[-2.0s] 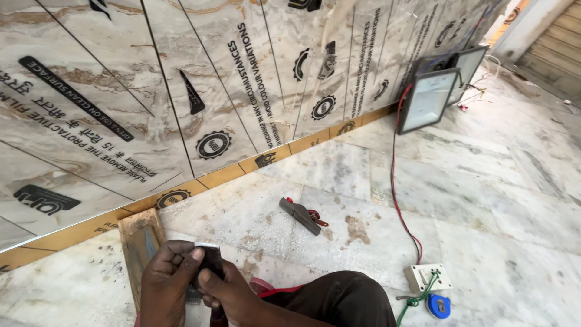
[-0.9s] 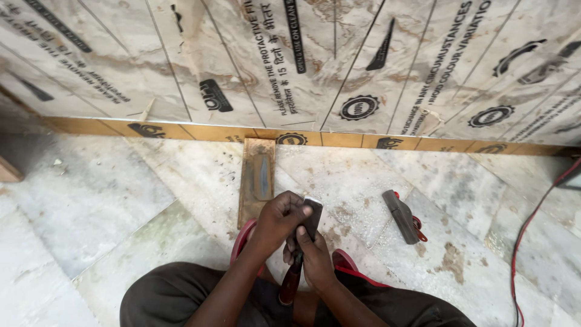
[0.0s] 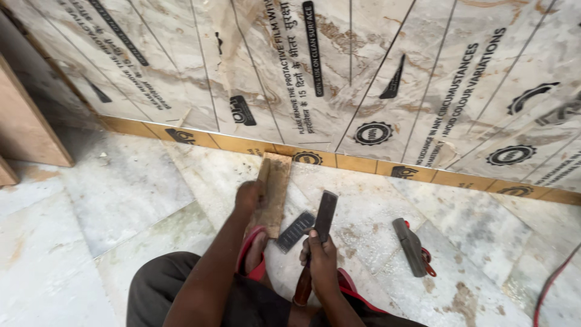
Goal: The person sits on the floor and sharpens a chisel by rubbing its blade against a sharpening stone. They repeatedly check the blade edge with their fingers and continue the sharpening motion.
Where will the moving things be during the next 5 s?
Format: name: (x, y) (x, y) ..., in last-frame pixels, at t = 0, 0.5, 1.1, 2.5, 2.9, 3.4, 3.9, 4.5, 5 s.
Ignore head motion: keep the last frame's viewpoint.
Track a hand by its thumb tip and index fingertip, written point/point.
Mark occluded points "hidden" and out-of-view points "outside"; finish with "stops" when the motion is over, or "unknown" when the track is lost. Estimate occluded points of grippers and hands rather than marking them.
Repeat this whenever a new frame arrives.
wide chisel with brown wooden handle: (314, 247) (316, 247) (318, 245) (365, 231) (374, 247) (383, 263) stops
grey-brown sharpening stone: (263, 177) (240, 188) (273, 189) (277, 185) stops
left hand: (261, 182)/(259, 186) (228, 184)/(239, 188) (279, 207)/(267, 187) (339, 203)/(344, 186) (364, 195)/(368, 180) (383, 205)/(395, 187) (384, 203)/(389, 190) (385, 197)/(387, 197) (389, 212)/(393, 200)
right hand: (313, 230)/(306, 234) (313, 230)/(307, 232) (316, 227)/(307, 228) (360, 210)/(359, 206) (367, 215)/(371, 212) (381, 226)/(381, 222) (383, 229)/(384, 227) (380, 230)/(386, 229) (378, 231)/(385, 230)

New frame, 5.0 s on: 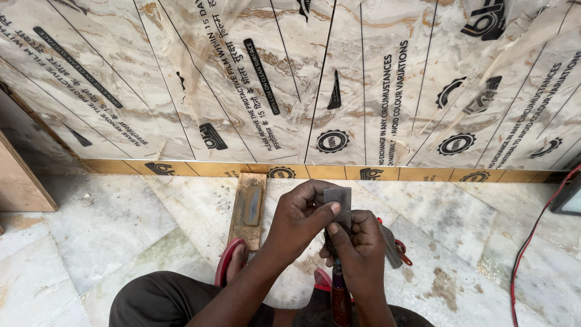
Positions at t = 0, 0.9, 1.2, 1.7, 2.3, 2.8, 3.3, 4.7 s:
wide chisel with brown wooden handle: (339, 256) (337, 256) (337, 254) (337, 255) (336, 261) (318, 242) (297, 223) (304, 224)
left hand: (334, 205)/(338, 195) (329, 207)/(327, 190) (326, 203)/(320, 188) (329, 204)/(315, 181) (327, 211)/(327, 209) (251, 212)/(249, 207) (246, 245)/(249, 222) (237, 240)/(251, 232)
right hand: (333, 225)/(339, 223) (330, 226)/(334, 225) (324, 228)/(333, 216) (357, 223)/(336, 211) (360, 219)/(329, 224) (291, 228)/(293, 217) (261, 230)/(260, 220) (261, 231)/(261, 223)

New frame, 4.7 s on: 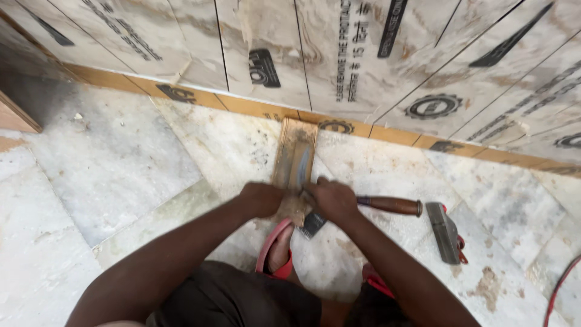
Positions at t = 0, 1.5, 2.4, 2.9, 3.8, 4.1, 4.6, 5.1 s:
wide chisel with brown wooden handle: (359, 200) (358, 195) (360, 203) (364, 186) (365, 193) (352, 201) (345, 209) (363, 208)
left hand: (273, 201)/(288, 193) (299, 218)/(300, 190) (299, 219)/(304, 188) (302, 212)/(302, 190) (305, 222)/(314, 213) (302, 227)/(303, 195) (298, 229)/(299, 200) (299, 225)/(306, 191)
right hand: (306, 199)/(306, 189) (309, 193)/(309, 186) (310, 195)/(312, 190) (317, 185)/(317, 179) (316, 190)/(316, 184) (317, 199)/(319, 196) (311, 205)/(312, 204) (321, 198)/(320, 196)

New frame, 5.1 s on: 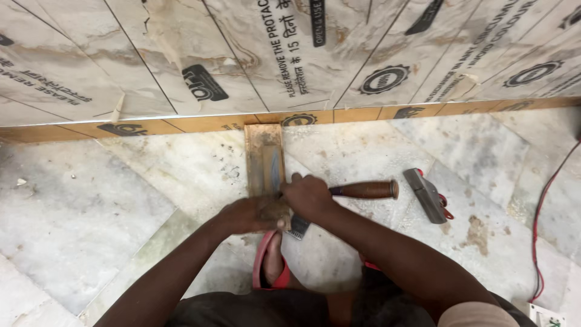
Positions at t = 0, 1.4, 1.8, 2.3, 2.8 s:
wide chisel with brown wooden handle: (335, 191) (333, 177) (338, 186) (334, 178) (331, 169)
left hand: (278, 225)/(277, 189) (285, 211)/(276, 182) (284, 221)/(283, 195) (286, 212)/(278, 186) (285, 206)/(278, 179)
right hand: (293, 192)/(291, 190) (290, 179)/(289, 174) (292, 189)/(289, 184) (290, 184)/(290, 179) (289, 177)/(289, 174)

